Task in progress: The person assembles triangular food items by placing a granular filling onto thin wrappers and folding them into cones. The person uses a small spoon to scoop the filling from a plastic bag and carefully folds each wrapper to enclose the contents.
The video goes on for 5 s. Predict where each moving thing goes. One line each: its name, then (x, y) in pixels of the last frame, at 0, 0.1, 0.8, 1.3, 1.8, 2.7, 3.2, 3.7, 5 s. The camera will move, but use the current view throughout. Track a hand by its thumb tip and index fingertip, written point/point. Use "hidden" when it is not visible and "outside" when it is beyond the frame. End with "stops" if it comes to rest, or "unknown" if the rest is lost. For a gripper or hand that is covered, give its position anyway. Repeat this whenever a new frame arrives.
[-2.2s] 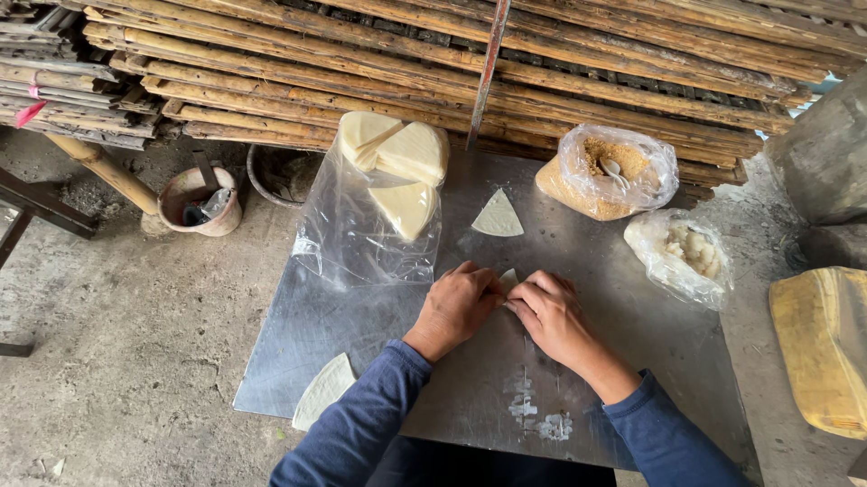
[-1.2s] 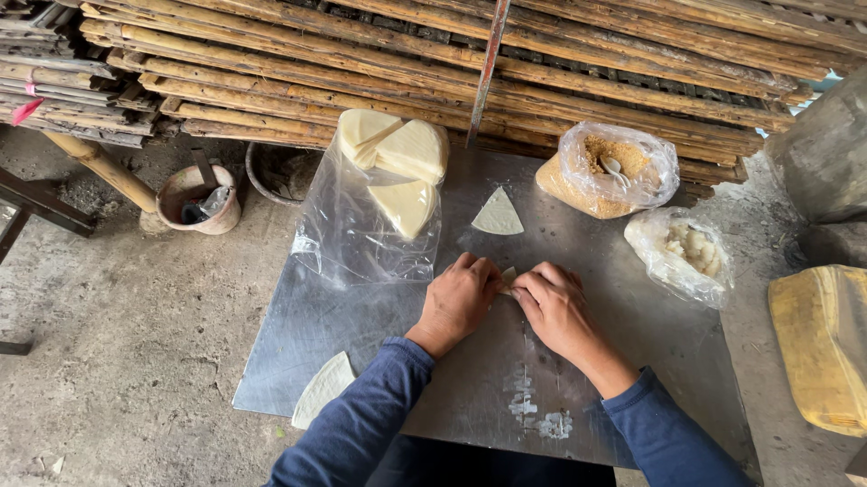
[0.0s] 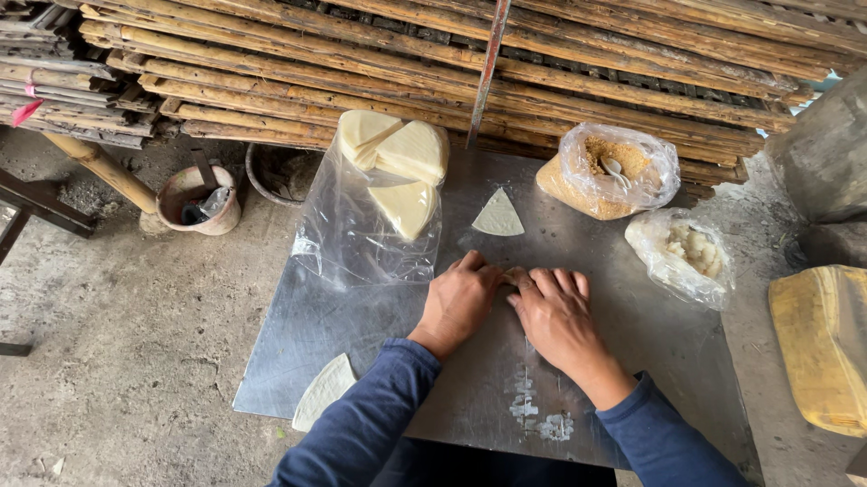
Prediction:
thin triangular wrapper: (499, 216) (499, 216) (499, 216) (499, 216) (499, 216) (499, 216) (512, 213) (544, 242) (497, 328)
left hand: (496, 284)/(500, 274) (490, 285)/(497, 263) (488, 284)/(492, 254) (490, 266)/(488, 253) (492, 255)/(489, 242) (474, 222)/(469, 208) (510, 206)/(500, 198) (532, 202)/(524, 198) (470, 322)/(463, 312)
right hand: (512, 299)/(516, 272) (501, 305)/(518, 265) (515, 270)/(517, 256) outside (507, 391)/(510, 388) (552, 265)/(549, 255) (559, 267)/(559, 261) (566, 266)/(567, 260) (626, 187)/(629, 177)

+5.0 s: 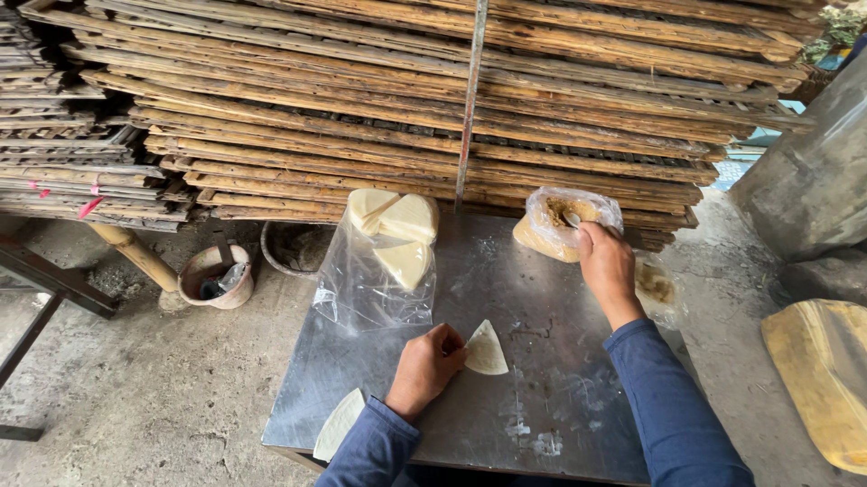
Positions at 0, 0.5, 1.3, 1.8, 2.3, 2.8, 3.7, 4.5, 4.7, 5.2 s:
thin triangular wrapper: (485, 352) (485, 353) (485, 350) (483, 349) (479, 349) (475, 350) (480, 343) (476, 338) stops
small white plastic spoon: (574, 222) (580, 228) (548, 287) (502, 353) (498, 353) (588, 230) (569, 220) stops
left hand: (464, 351)/(457, 345) (463, 351)/(459, 343) (463, 347)/(459, 341) (461, 346)/(457, 338) (460, 346)/(457, 339) (460, 349)/(456, 341) (471, 351)/(468, 334) (474, 354)/(474, 345) (475, 355)/(475, 346) (475, 372)/(477, 351)
right hand: (581, 233)/(583, 225) (602, 232)/(599, 230) (589, 299)/(584, 295) (544, 368)/(538, 356) (538, 374)/(533, 363) (623, 251)/(620, 244) (510, 369)/(506, 360) (492, 357)/(492, 349) (488, 358)/(488, 350) (486, 366)/(482, 352)

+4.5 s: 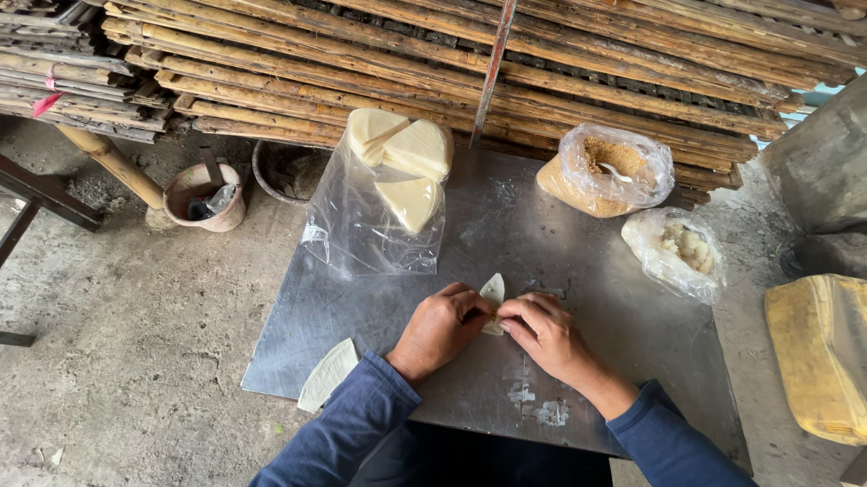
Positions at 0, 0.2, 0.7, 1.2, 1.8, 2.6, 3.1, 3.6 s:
left hand: (485, 317)/(486, 307) (485, 318)/(486, 308) (484, 336)/(489, 314) (488, 324)/(488, 308) (490, 296)/(485, 286) (485, 299)/(481, 292) (483, 298)/(481, 291) (481, 295)/(477, 286)
right hand: (504, 321)/(506, 312) (499, 321)/(501, 313) (496, 331)/(494, 315) (505, 310)/(504, 304) (500, 318)/(501, 311) (497, 310)/(499, 303) (498, 303)/(498, 296) (498, 299)/(497, 290)

